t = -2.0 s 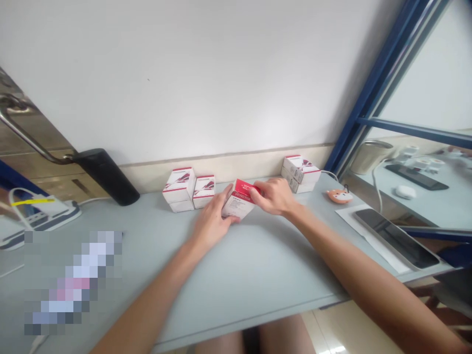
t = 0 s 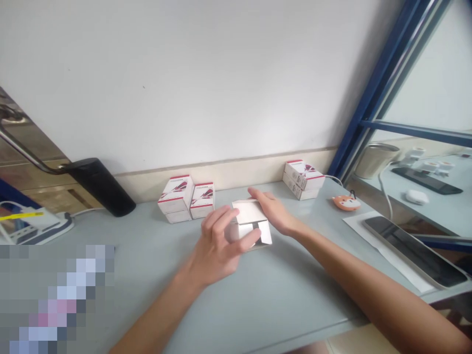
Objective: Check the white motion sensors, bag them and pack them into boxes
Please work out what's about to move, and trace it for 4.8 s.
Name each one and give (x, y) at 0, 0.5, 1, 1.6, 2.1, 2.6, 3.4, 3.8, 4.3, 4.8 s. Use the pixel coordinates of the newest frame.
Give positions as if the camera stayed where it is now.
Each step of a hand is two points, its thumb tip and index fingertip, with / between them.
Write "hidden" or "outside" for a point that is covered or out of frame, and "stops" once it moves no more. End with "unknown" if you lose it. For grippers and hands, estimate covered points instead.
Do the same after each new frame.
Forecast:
red and white detector box: (249, 224) (244, 221) (239, 221) (240, 217) (240, 214) (241, 213) (236, 209) (237, 211) (237, 217) (236, 221)
white motion sensor: hidden hidden (233, 209) (234, 201) (236, 199) (238, 199) (243, 198) (245, 197) (256, 193) hidden
clear plastic bag: hidden hidden hidden hidden hidden hidden hidden (247, 194) (258, 191) hidden
left hand: (232, 236)/(258, 236) (248, 234)/(239, 227) (237, 224)/(220, 213) (236, 223)/(218, 199) (235, 222)/(219, 204) (231, 220)/(217, 202) (228, 218)/(235, 206) (231, 218)/(234, 200) (232, 219)/(234, 197) (232, 220)/(234, 209)
right hand: (247, 189)/(250, 210) (262, 194)/(252, 192) (249, 200)/(254, 202) (248, 192)/(240, 192) (254, 199)/(245, 173) (254, 196)/(256, 189) (248, 199)/(242, 200) (258, 189)/(253, 190) (269, 183)/(269, 185) unknown

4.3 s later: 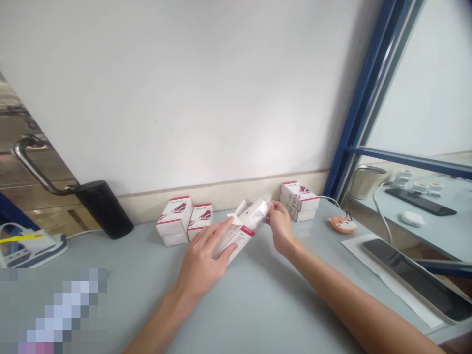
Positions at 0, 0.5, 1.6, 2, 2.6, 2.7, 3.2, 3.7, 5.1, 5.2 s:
red and white detector box: (233, 239) (232, 243) (216, 245) stops
white motion sensor: (254, 214) hidden (243, 227) (231, 225) (247, 240) (250, 243) (241, 250) (238, 249) (253, 269) (253, 267)
clear plastic bag: (256, 212) hidden (246, 225) (234, 222) (265, 214) (275, 205) hidden hidden hidden hidden
left hand: (230, 241)/(232, 219) (230, 242)/(232, 231) (237, 239)/(227, 224) (223, 227)/(227, 219) (245, 242)/(249, 236) (248, 248)/(250, 239) (232, 243)/(246, 237) (230, 243)/(240, 233) (242, 258)/(261, 256) (242, 259)/(261, 255)

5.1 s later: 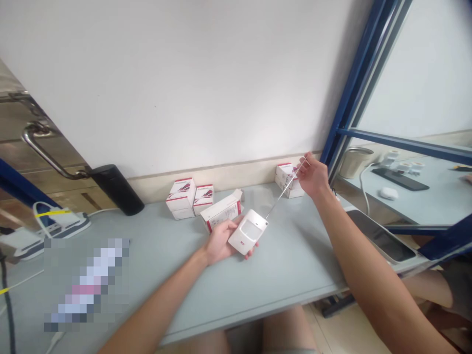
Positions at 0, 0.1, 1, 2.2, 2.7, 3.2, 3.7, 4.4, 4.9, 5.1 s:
white motion sensor: (248, 232) (248, 231) (245, 229) (242, 223) (243, 217) (228, 206) (240, 209) (244, 207) (240, 209) (222, 200)
clear plastic bag: hidden hidden hidden hidden (247, 188) (241, 175) (239, 184) (245, 201) (239, 205) (221, 199)
left hand: (239, 224)/(255, 223) (239, 225)/(255, 222) (238, 222)/(251, 214) (237, 220)/(245, 211) (242, 217)/(239, 205) (222, 206)/(223, 196) (232, 209)/(233, 210) (246, 222)/(243, 208) (244, 217)/(237, 207) (225, 200)/(225, 195)
right hand: (306, 151)/(308, 157) (305, 152)/(308, 158) (279, 169)/(288, 172) (264, 197)/(267, 197) (247, 195)/(252, 194) (241, 201)/(241, 201) (245, 202)/(240, 199) (250, 221)/(243, 205) (248, 232)/(242, 225) (245, 215)/(246, 215)

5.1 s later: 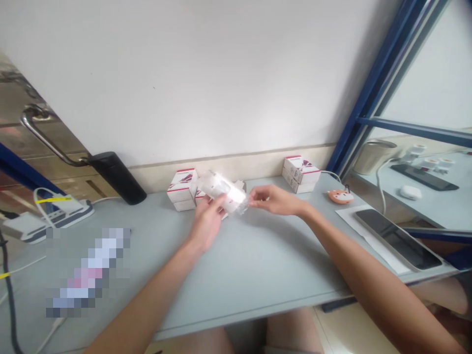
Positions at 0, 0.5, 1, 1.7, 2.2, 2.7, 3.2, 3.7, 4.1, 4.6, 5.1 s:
red and white detector box: hidden hidden hidden hidden hidden hidden hidden hidden (227, 200) (227, 213) (228, 212)
white motion sensor: (224, 193) (223, 191) (224, 189) (232, 194) (237, 204) (234, 191) (228, 197) (231, 210) (258, 185) (250, 189) (246, 186)
clear plastic bag: (223, 192) (222, 191) (222, 188) (232, 194) (237, 204) (232, 192) (226, 195) (231, 208) (257, 185) (250, 188) (246, 185)
left hand: (228, 194)/(228, 187) (220, 189)/(222, 182) (237, 204)/(210, 171) (232, 201)/(221, 197) (230, 196)/(239, 188) (226, 201)/(230, 192) (214, 185)/(216, 215) (228, 191)/(224, 211) (226, 208)/(224, 191) (225, 207)/(230, 199) (221, 203)/(231, 200)
right hand: (249, 210)/(250, 211) (251, 186)/(250, 185) (242, 192)/(243, 190) (252, 180)/(252, 188) (252, 183)/(254, 193) (250, 191)/(251, 195) (239, 211)/(239, 190) (236, 229)/(217, 205) (252, 196)/(255, 173) (248, 202)/(241, 174) (254, 181)/(244, 171)

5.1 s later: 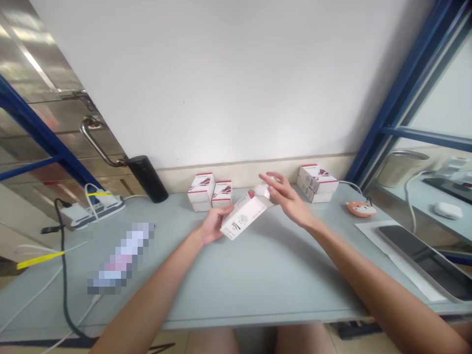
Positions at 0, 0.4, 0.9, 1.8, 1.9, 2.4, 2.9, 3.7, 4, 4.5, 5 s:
red and white detector box: (243, 215) (243, 214) (240, 209) (249, 212) (250, 216) (252, 217) (250, 220) (253, 214) (252, 215) (252, 215) (240, 201)
left hand: (236, 206)/(245, 205) (236, 205)/(244, 200) (233, 202)/(242, 199) (245, 212)/(248, 198) (244, 213)/(247, 196) (243, 212)/(247, 201) (244, 211)/(241, 193) (250, 214)/(251, 201) (251, 213)/(239, 193) (250, 212)/(246, 194) (231, 198)/(223, 192)
right hand: (269, 187)/(260, 177) (267, 188)/(277, 161) (268, 191)/(265, 170) (252, 210)/(246, 198) (251, 213)/(246, 204) (252, 212)/(259, 200) (256, 208)/(245, 197) (266, 192)/(257, 185) (260, 194)/(258, 194) (258, 199)/(261, 199) (253, 218)/(250, 188)

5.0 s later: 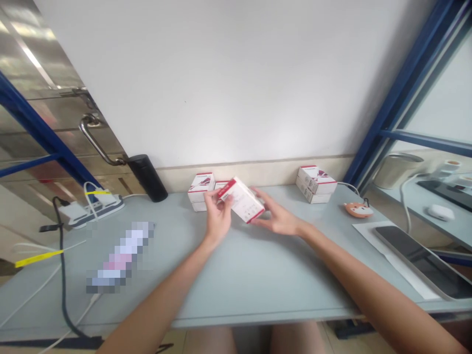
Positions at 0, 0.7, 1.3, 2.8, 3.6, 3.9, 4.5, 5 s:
red and white detector box: (241, 201) (238, 191) (220, 185) stops
red and white detector box: (316, 179) (316, 179) (316, 179) (316, 176) (257, 193) (257, 204) (261, 210) (263, 210)
left hand: (232, 197)/(224, 192) (217, 195)/(222, 187) (200, 197)/(192, 185) (245, 223)/(254, 209) (252, 214)/(241, 194) (257, 226)/(245, 202) (258, 226)/(258, 211) (253, 223)/(262, 216)
right hand: (254, 218)/(251, 188) (253, 202)/(249, 195) (228, 192)/(219, 191) (309, 183)/(315, 172) (272, 192)/(262, 193) (262, 213)/(257, 198) (265, 228)/(269, 210) (288, 202)/(291, 219)

